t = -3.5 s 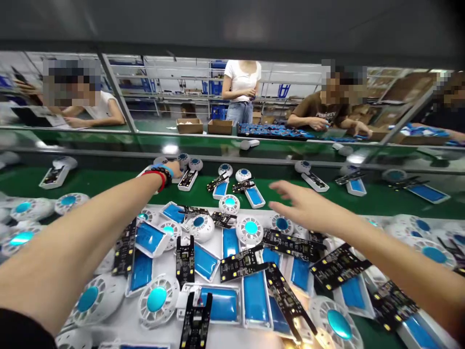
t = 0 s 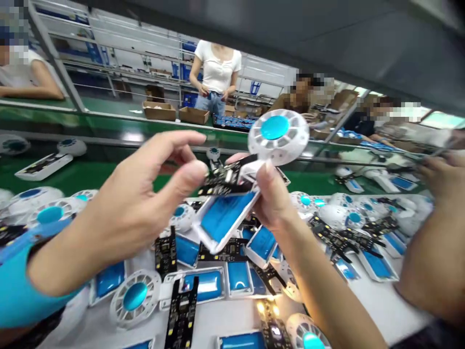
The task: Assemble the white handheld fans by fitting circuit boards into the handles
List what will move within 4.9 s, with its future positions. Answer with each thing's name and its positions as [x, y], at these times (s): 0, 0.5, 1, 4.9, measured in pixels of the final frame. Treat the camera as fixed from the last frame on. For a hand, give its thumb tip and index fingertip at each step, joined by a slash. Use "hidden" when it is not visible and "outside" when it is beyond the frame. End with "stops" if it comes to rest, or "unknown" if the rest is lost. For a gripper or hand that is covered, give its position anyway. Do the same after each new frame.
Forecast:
white handheld fan with circuit board: [247, 179] [249, 161] [236, 169] [215, 134]
left hand: [214, 176]/[211, 158] [216, 187]/[218, 190] unknown
right hand: [249, 165]/[228, 163] [259, 138]/[225, 163] [244, 158]/[245, 166] unknown

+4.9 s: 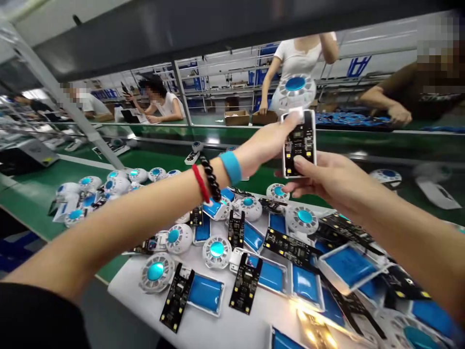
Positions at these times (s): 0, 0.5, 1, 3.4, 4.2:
white handheld fan with circuit board: [298, 128] [293, 165] stops
white handheld fan with circuit board: hidden hidden [293, 102] [346, 119] [339, 146]

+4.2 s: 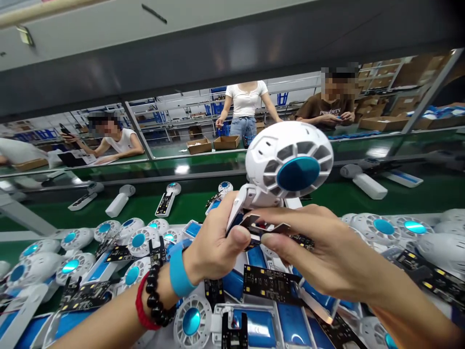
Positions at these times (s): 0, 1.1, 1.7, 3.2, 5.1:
white handheld fan with circuit board: [269, 189] [286, 179] [309, 182] [275, 196] [190, 227]
left hand: [246, 230]/[263, 202] [273, 236]/[259, 176] [296, 241]/[272, 181] [296, 201]/[275, 197] unknown
right hand: [264, 234]/[244, 225] [271, 223]/[254, 216] [282, 223]/[270, 231] [292, 180]/[259, 173] [282, 194]/[304, 180]

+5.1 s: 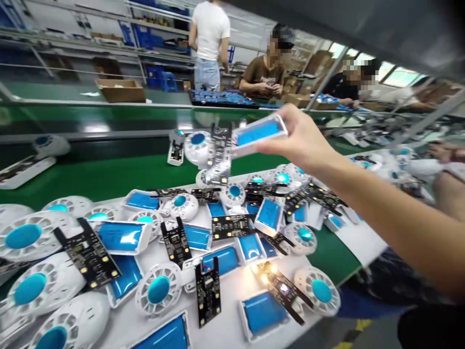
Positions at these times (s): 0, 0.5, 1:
white fan with exposed blue battery: [234, 143] [248, 214] hidden
right hand: [253, 143]/[272, 128] [259, 227]/[265, 198] unknown

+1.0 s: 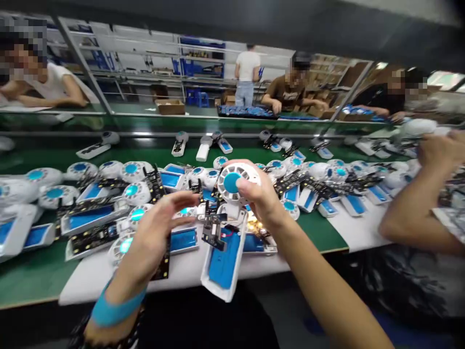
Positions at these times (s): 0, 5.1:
white handheld fan with circuit board: [229, 228] [199, 208]
left hand: [170, 204]/[190, 204] [201, 249]/[194, 218]
right hand: [224, 187]/[221, 174] [180, 206]/[183, 211]

